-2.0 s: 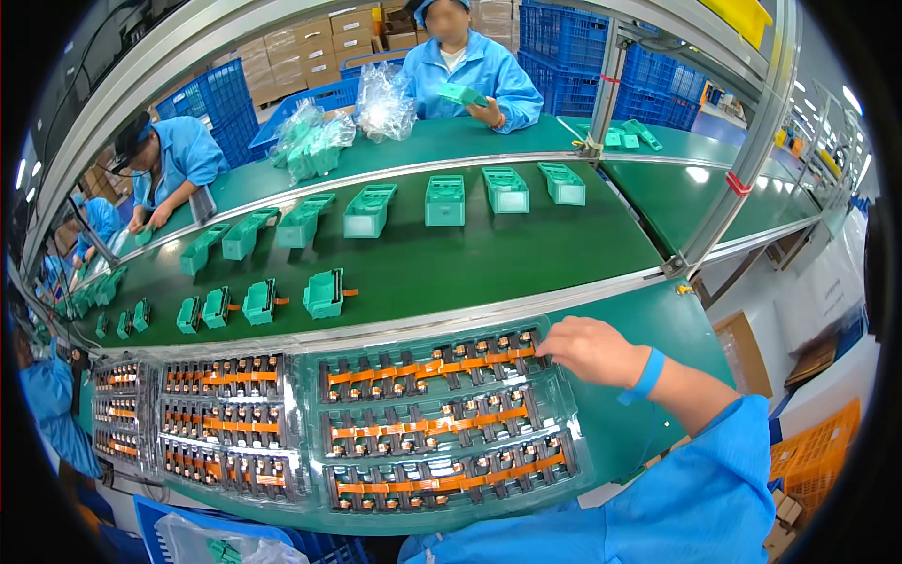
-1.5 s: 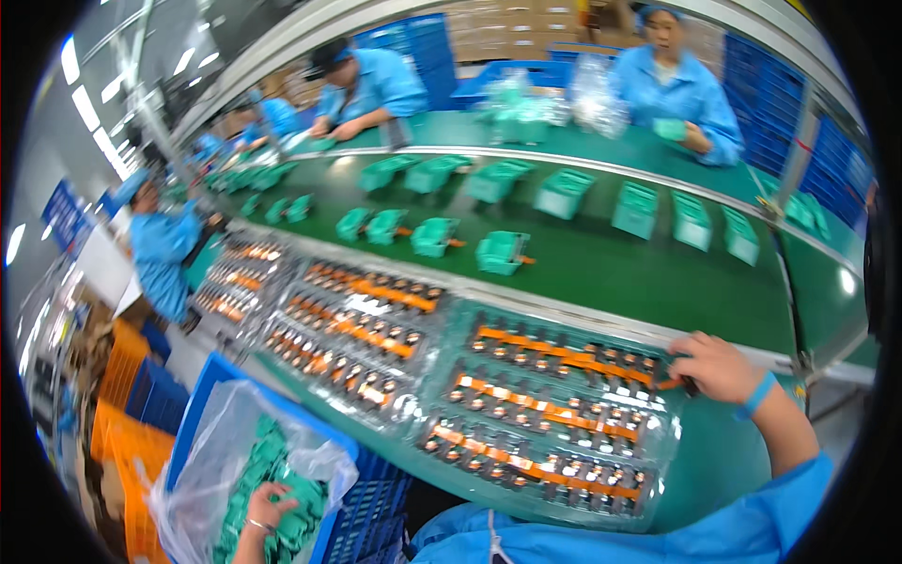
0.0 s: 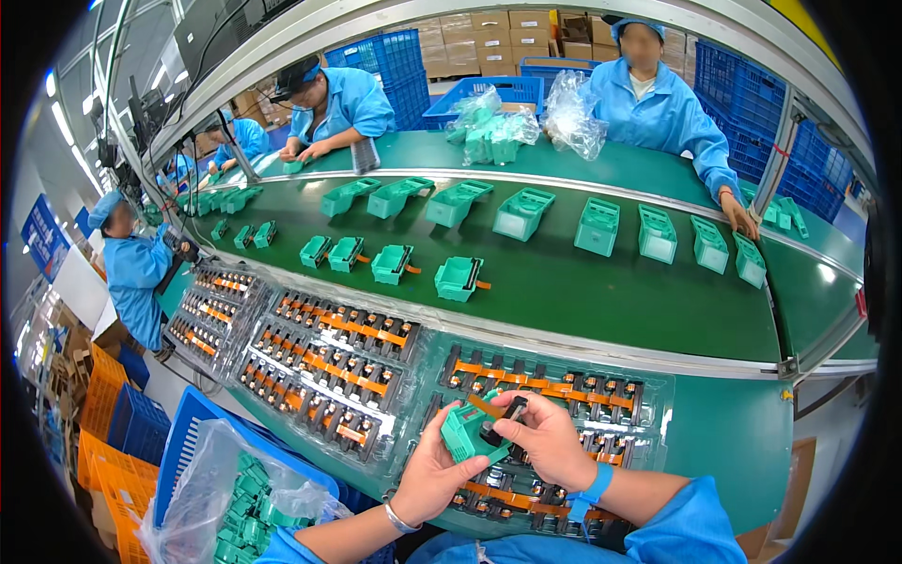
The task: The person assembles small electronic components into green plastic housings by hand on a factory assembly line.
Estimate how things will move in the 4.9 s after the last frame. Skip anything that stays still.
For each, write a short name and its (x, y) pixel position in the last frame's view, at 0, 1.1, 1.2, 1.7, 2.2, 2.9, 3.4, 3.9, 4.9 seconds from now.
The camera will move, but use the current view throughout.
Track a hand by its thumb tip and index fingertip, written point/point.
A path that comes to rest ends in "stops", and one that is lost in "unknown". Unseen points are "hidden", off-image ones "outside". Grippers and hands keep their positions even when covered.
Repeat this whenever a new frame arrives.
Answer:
green plastic housing: (472, 434) (479, 428) (481, 429) (483, 435) (500, 413) (468, 289) stops
green plastic housing: hidden hidden hidden hidden hidden hidden hidden (243, 522) (490, 453)
black component with orange ribbon: (503, 420) (525, 413) (523, 413) (516, 421) (530, 396) (485, 288) stops
left hand: (472, 446)/(460, 405) (471, 451)/(461, 413) (473, 451)/(464, 414) (476, 460)/(466, 419) (447, 471)/(430, 414) (316, 532)/(303, 514) (324, 491)/(312, 475) (274, 541)/(226, 513) (486, 477)/(474, 413)
right hand: (499, 425)/(505, 421) (525, 427)/(530, 411) (523, 427)/(528, 411) (518, 430)/(524, 420) (530, 410)/(539, 396) (541, 286)/(547, 280) (644, 351)/(641, 344) (665, 392)/(662, 384) (633, 412)/(630, 397)

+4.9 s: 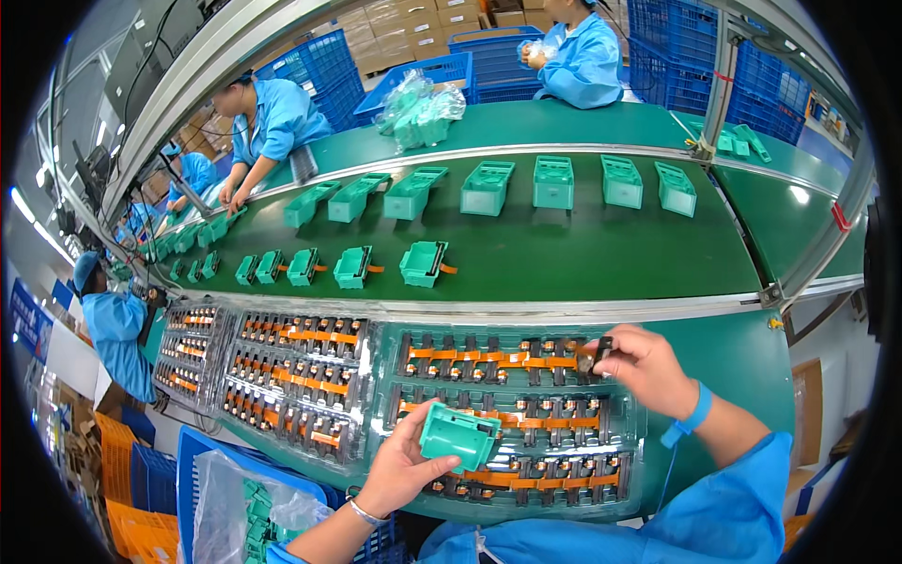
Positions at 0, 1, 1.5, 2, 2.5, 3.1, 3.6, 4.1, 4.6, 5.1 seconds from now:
green plastic housing: (458, 436) (476, 443) (477, 405) (501, 267) (433, 267) stops
green plastic housing: hidden hidden hidden hidden hidden (270, 481) (425, 437) (437, 433) (447, 447) (453, 453)
black component with orange ribbon: (602, 355) (490, 427) (500, 394) (517, 258) (447, 257) stops
black component with orange ribbon: (578, 361) (578, 361) (578, 361) (578, 361) (578, 361) (578, 361) (517, 399) (467, 420) (466, 428) (471, 436)
left hand: (457, 461)/(433, 398) (470, 465)/(452, 415) (428, 481)/(381, 418) (301, 542)/(271, 528) (320, 540)/(291, 527) (247, 514)/(258, 465) (386, 453)/(424, 415) (437, 469)/(404, 417) (443, 480)/(421, 433) (450, 486)/(424, 441)
right hand: (599, 370)/(592, 355) (497, 434)/(497, 417) (504, 407)/(496, 397) (515, 267)/(519, 258) (520, 259)/(521, 252) (591, 363)/(584, 356) (519, 409)/(516, 401) (476, 435)/(475, 414) (472, 438)/(473, 421) (471, 450)/(479, 435)

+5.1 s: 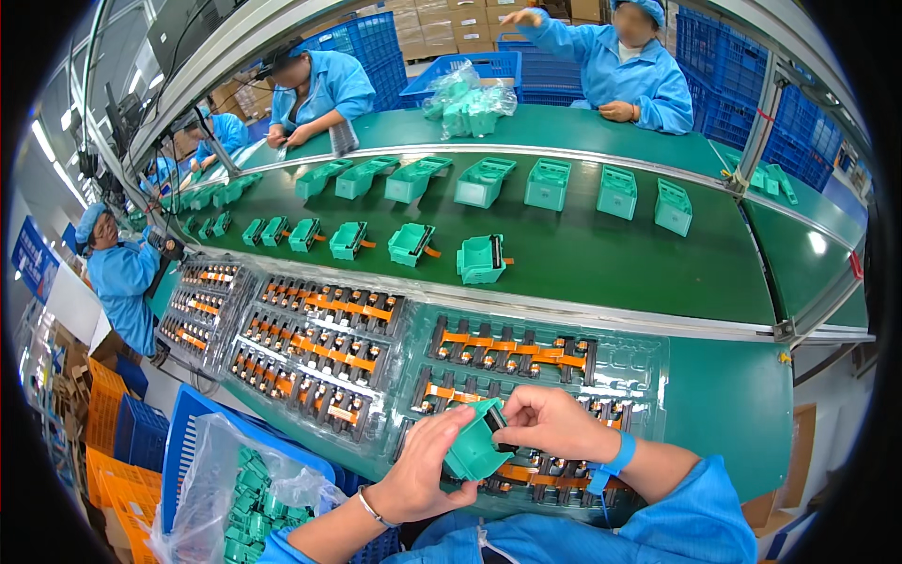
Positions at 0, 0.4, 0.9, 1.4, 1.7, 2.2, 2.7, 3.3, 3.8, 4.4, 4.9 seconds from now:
green plastic housing: (476, 441) (575, 285) (555, 263) (515, 259) stops
green plastic housing: hidden hidden hidden hidden (215, 490) (485, 432) (464, 402) (458, 400) (464, 415) (410, 383) (410, 380)
black component with orange ribbon: (498, 426) (602, 284) (574, 259) (532, 254) stops
black component with orange ribbon: (588, 361) (588, 361) (588, 361) (588, 361) (583, 361) (532, 483) (483, 429) (491, 407) (493, 396) (495, 382) (501, 392)
left hand: (470, 475)/(464, 424) (288, 466)/(239, 435) (323, 551)/(305, 531) (291, 544)/(284, 521) (204, 502)/(189, 453) (454, 411)/(499, 414) (467, 435)/(460, 387) (457, 426)/(448, 394) (473, 440)/(460, 395) (401, 395)/(404, 373) (397, 397)/(403, 373)
right hand: (496, 440)/(506, 425) (600, 293)/(611, 287) (568, 258)/(578, 258) (596, 314)/(590, 308) (603, 368)/(591, 359) (554, 469)/(543, 453) (502, 408)/(505, 414) (516, 403)/(508, 394) (513, 431)/(502, 416) (521, 376)/(512, 373) (519, 381)/(513, 382)

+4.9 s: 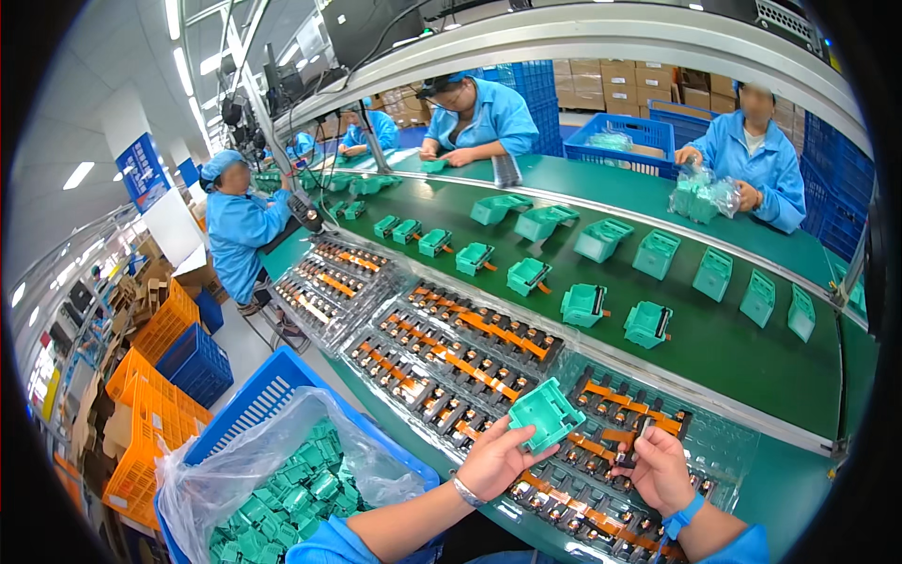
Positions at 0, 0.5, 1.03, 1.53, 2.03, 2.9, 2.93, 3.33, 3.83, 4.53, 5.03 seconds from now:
green plastic housing: (547, 416) (507, 384) (371, 330) (559, 408) (564, 417) (595, 444) (592, 441) (592, 440) (598, 447) (604, 467) (611, 483)
black component with orange ribbon: (637, 443) (638, 443) (644, 444) (663, 430) (642, 432) (636, 446) (635, 443) (632, 441) (625, 447) (621, 465) (618, 471)
left hand: (531, 428)/(539, 408) (496, 400)/(505, 382) (384, 343)/(380, 337) (552, 437)/(542, 399) (553, 437)/(547, 408) (580, 465)/(574, 446) (579, 464)/(573, 446) (580, 462)/(573, 447) (584, 468)/(575, 458) (581, 454)/(590, 434) (572, 466)/(590, 453)
right hand: (641, 440)/(635, 439) (641, 439)/(639, 441) (648, 436)/(644, 432) (662, 427)/(661, 428) (639, 442)/(642, 430) (630, 452)/(638, 446) (630, 451)/(638, 444) (626, 449)/(634, 443) (624, 456)/(633, 446) (620, 467)/(627, 453) (611, 464)/(605, 452)

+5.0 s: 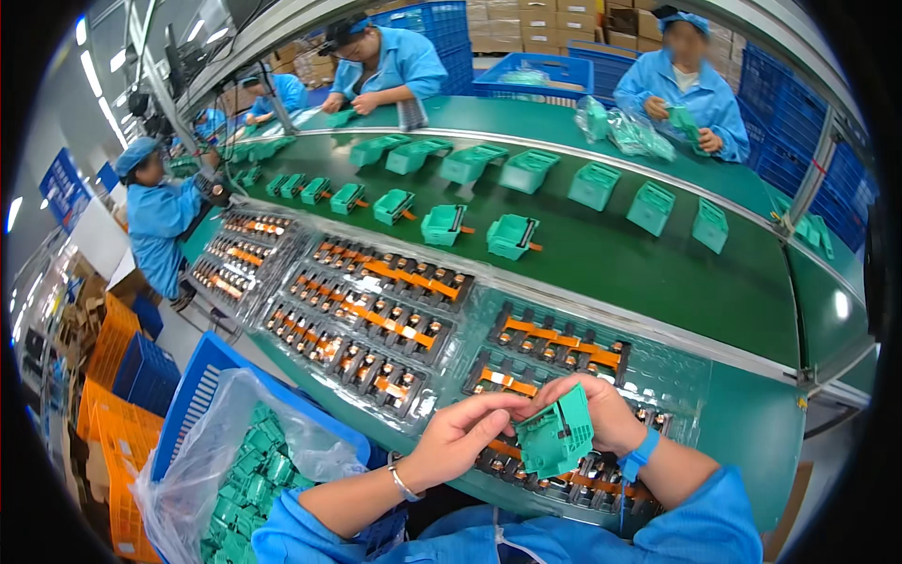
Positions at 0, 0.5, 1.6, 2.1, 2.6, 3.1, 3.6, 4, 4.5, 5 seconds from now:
green plastic housing: (555, 434) (555, 450) (523, 494) (535, 471) (552, 433) (550, 434) (549, 426) (554, 399) (560, 398) (564, 389)
black component with orange ribbon: (561, 420) hidden hidden hidden (532, 420) (530, 418) (528, 409) hidden hidden hidden
left hand: (505, 421)/(524, 405) (524, 450)/(535, 427) (501, 472)/(513, 452) (509, 455)/(529, 435) (516, 432)/(531, 417) (512, 418)/(521, 416) (511, 412)/(521, 407) (412, 347)/(400, 324) (381, 337)/(362, 327) (373, 336)/(365, 325)
right hand: (551, 413)/(542, 401) (554, 425)/(546, 418) (527, 476)/(514, 466) (545, 464)/(535, 454) (553, 422)/(544, 412) (553, 422)/(542, 413) (553, 417)/(543, 400) (565, 396)/(553, 383) (571, 396)/(555, 381) (576, 392)/(562, 385)

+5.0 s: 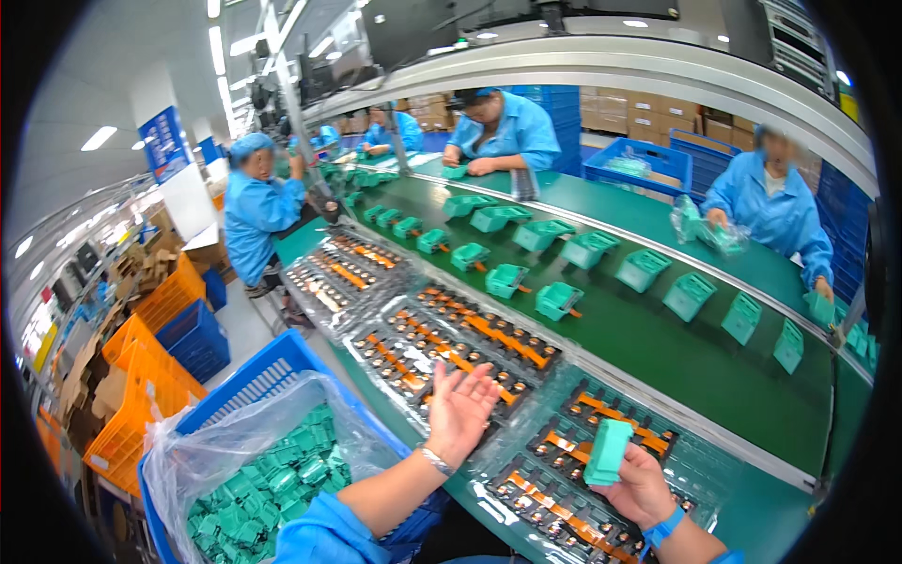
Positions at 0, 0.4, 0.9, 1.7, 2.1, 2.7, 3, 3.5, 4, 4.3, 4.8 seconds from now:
green plastic housing: (607, 453) (605, 439) (611, 440) (583, 411) (577, 414) (568, 419) (589, 444) (603, 440) (610, 441) (622, 436) (616, 450)
left hand: (453, 374)/(444, 363) (446, 366)/(469, 364) (491, 388)/(473, 361) (470, 374)/(478, 354) (477, 382)/(469, 351) (495, 390)/(496, 381) (504, 411)/(511, 402) (512, 413)/(518, 392) (491, 393)/(448, 355) (504, 398)/(495, 368) (547, 465)/(564, 460)
right hand: (617, 456)/(606, 449) (618, 451)/(609, 444) (621, 452)/(614, 440) (592, 427)/(586, 425) (584, 421)/(577, 427) (590, 435)/(582, 429) (606, 455)/(600, 447) (614, 450)/(604, 445) (622, 452)/(606, 439) (620, 451)/(610, 436) (616, 456)/(606, 443)

